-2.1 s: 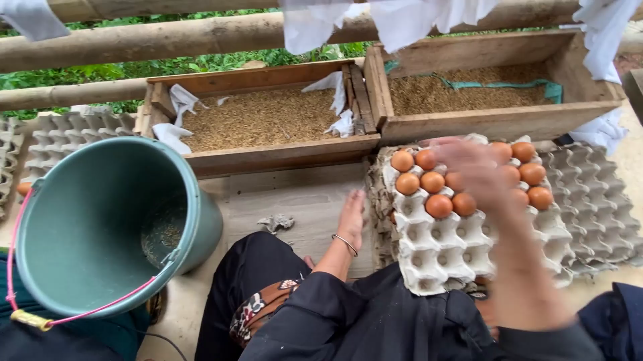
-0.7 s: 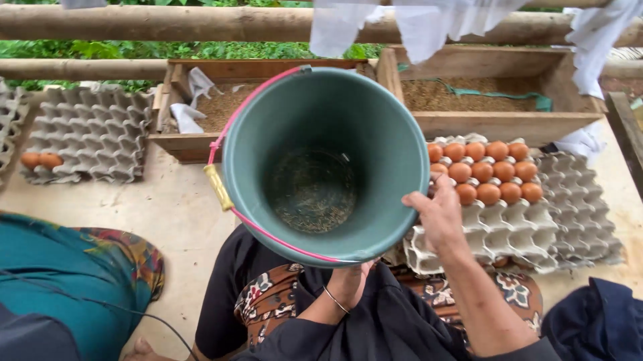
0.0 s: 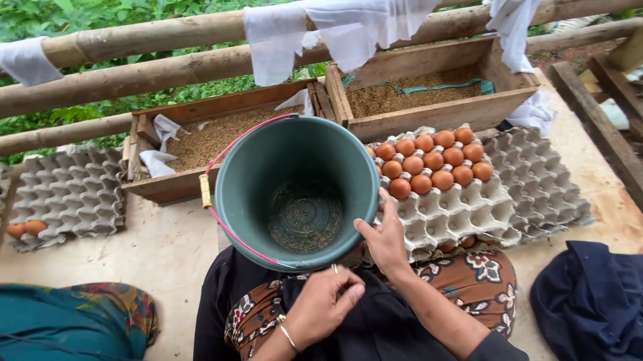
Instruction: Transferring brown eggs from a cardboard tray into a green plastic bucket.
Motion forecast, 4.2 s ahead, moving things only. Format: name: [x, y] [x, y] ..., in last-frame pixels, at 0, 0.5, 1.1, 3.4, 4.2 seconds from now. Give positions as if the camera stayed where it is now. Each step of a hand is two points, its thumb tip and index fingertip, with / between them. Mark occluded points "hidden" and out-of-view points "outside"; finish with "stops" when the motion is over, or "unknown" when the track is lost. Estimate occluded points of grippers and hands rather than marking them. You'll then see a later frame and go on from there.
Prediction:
green plastic bucket with pink handle: [298, 193] [299, 188] [280, 189] [271, 175] [279, 185]
left hand: [358, 292]/[359, 293] [235, 163]/[231, 149] [211, 182]/[203, 165] [165, 182]/[161, 163] [196, 209]/[191, 202]
right hand: [360, 223]/[378, 188] [369, 185]/[380, 154] [351, 172]/[356, 144] [382, 187]/[386, 133] [351, 192]/[342, 157]

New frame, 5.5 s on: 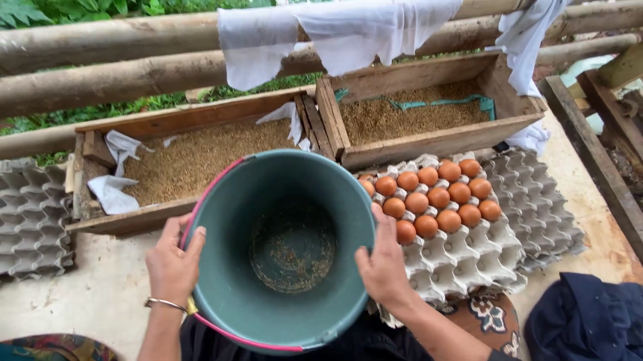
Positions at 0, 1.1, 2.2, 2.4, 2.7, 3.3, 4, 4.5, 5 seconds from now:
green plastic bucket with pink handle: [283, 249] [275, 240] [275, 240] [275, 240] [275, 240] [275, 240] [275, 240] [280, 241] [266, 241]
brown egg: [404, 232] hidden [296, 212] hidden hidden hidden hidden [307, 222] [307, 222]
brown egg: [426, 226] [420, 222] [359, 222] [313, 228] hidden hidden [311, 229] stops
left hand: [201, 237]/[195, 221] [401, 221]/[401, 217] [308, 224]/[292, 203] [297, 217]/[290, 199] [294, 221]/[297, 209] [307, 220]/[312, 208] [313, 212]/[312, 204] [277, 174]/[278, 144] [339, 172]/[345, 158]
right hand: [368, 250]/[375, 208] [423, 240]/[424, 215] [365, 240]/[355, 212] [321, 239]/[316, 230] [321, 234]/[320, 232] [315, 231]/[319, 236] [367, 245]/[365, 230] [367, 286]/[384, 243] [383, 241]/[378, 230]

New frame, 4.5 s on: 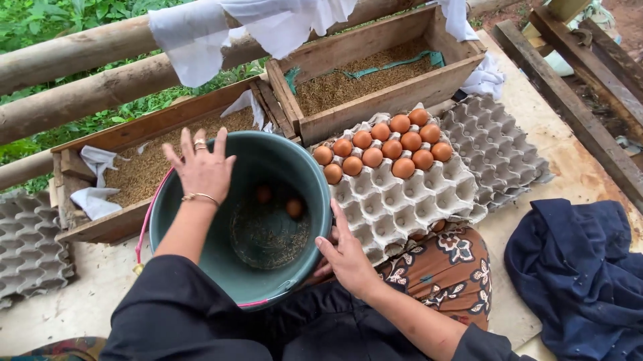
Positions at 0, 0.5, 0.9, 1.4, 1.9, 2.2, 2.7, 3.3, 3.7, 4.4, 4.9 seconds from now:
green plastic bucket with pink handle: [241, 219] [227, 224] stops
brown egg: [323, 155] [323, 155] [321, 143] [318, 126] hidden hidden hidden hidden [276, 199] stops
brown egg: [332, 173] [332, 173] [326, 178] [329, 174] [324, 176] [324, 175] [322, 166] [283, 199] [296, 232] [297, 225] [292, 227]
left hand: [232, 159]/[226, 129] [291, 146]/[294, 131] [323, 151]/[324, 150] [325, 142]/[311, 122] [271, 209]/[264, 197] [274, 198]/[279, 190] [273, 195]/[274, 190] [296, 202]/[291, 195] [295, 228]/[289, 224] [297, 225]/[286, 217] [302, 166]/[295, 164]
right hand: [318, 241]/[333, 200] [335, 200]/[330, 191] [337, 189]/[329, 170] [337, 186]/[330, 171] [333, 186]/[319, 168] [333, 185]/[319, 168] [328, 177]/[316, 161] [296, 205]/[284, 182] [377, 190]/[373, 181] [361, 202]/[354, 195] [351, 184]/[345, 160]

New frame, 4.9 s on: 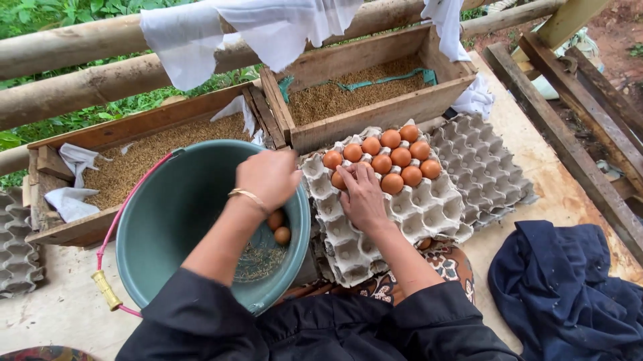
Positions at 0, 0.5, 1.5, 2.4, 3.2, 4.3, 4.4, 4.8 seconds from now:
brown egg: [340, 179] [337, 181] [247, 210] hidden hidden [250, 221] stops
brown egg: [353, 152] [353, 152] [353, 152] [353, 152] [353, 152] [357, 156] [357, 155] [347, 135]
left hand: [295, 172]/[287, 170] [335, 157]/[336, 159] [241, 212]/[235, 208] [226, 204]/[223, 207] [216, 205]/[216, 213] [354, 161]/[358, 154] [354, 159]/[357, 153] [353, 149]/[349, 131]
right hand: [343, 193]/[338, 169] [345, 194]/[343, 174] [256, 219]/[240, 210] [236, 210]/[238, 212] [202, 224]/[202, 219] [370, 189]/[363, 167] [368, 190]/[363, 167] [363, 186]/[368, 163]

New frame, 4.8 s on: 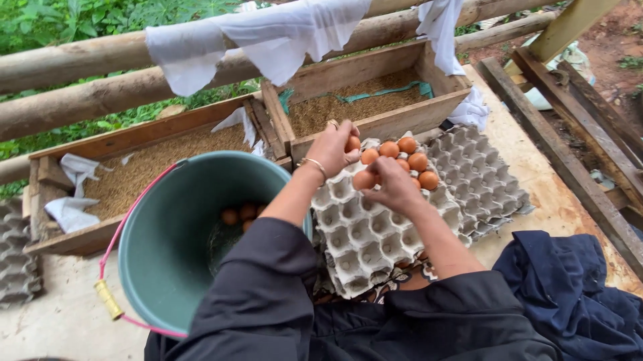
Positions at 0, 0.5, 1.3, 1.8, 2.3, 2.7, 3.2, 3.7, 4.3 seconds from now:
brown egg: [351, 143] hidden hidden hidden [233, 232] [233, 232] [233, 232] [233, 232] hidden
brown egg: [364, 180] [249, 223] hidden hidden [254, 258] stops
brown egg: [384, 171] [384, 171] [384, 171] [384, 171] [384, 171] [384, 170] [368, 167] [347, 164] hidden
brown egg: [392, 192] [392, 192] [392, 192] [392, 192] [392, 192] [390, 191] [392, 194] [395, 187] [244, 208]
left hand: [357, 157]/[352, 140] [236, 222]/[233, 214] [230, 222]/[229, 224] [241, 219]/[232, 220] [258, 195]/[251, 213] [381, 175]/[391, 169] [387, 168]/[384, 165] [350, 169]/[347, 148] [234, 216]/[228, 214]
right hand: [366, 193]/[371, 171] [256, 235]/[247, 217] [256, 226]/[257, 226] [252, 227]/[257, 231] [296, 216]/[291, 209] [397, 199]/[388, 182] [397, 206]/[395, 181] [396, 199]/[400, 176] [249, 219]/[241, 202]

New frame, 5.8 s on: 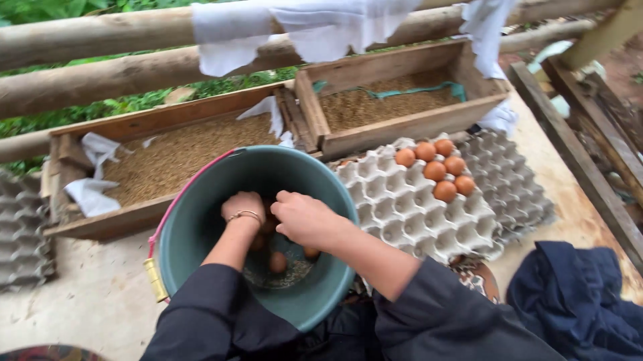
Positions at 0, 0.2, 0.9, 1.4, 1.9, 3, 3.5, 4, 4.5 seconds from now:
brown egg: [405, 156] [405, 156] [403, 161] [352, 174] hidden hidden hidden hidden hidden
brown egg: [425, 151] [425, 151] [417, 157] [431, 127] [271, 225] hidden hidden hidden hidden
left hand: [250, 202]/[249, 210] [270, 193]/[268, 198] [405, 172]/[400, 157] [362, 186]/[352, 162] [251, 224]/[235, 218] [259, 239]/[261, 233] [257, 231]/[261, 233] [251, 228]/[254, 230] [253, 223]/[253, 228]
right hand: [282, 225]/[284, 218] [387, 201]/[379, 187] [422, 168]/[418, 156] [432, 141]/[429, 119] [275, 229]/[272, 220] [274, 219]/[273, 221] [259, 208]/[264, 220] [275, 218]/[276, 221] [268, 216]/[272, 221]

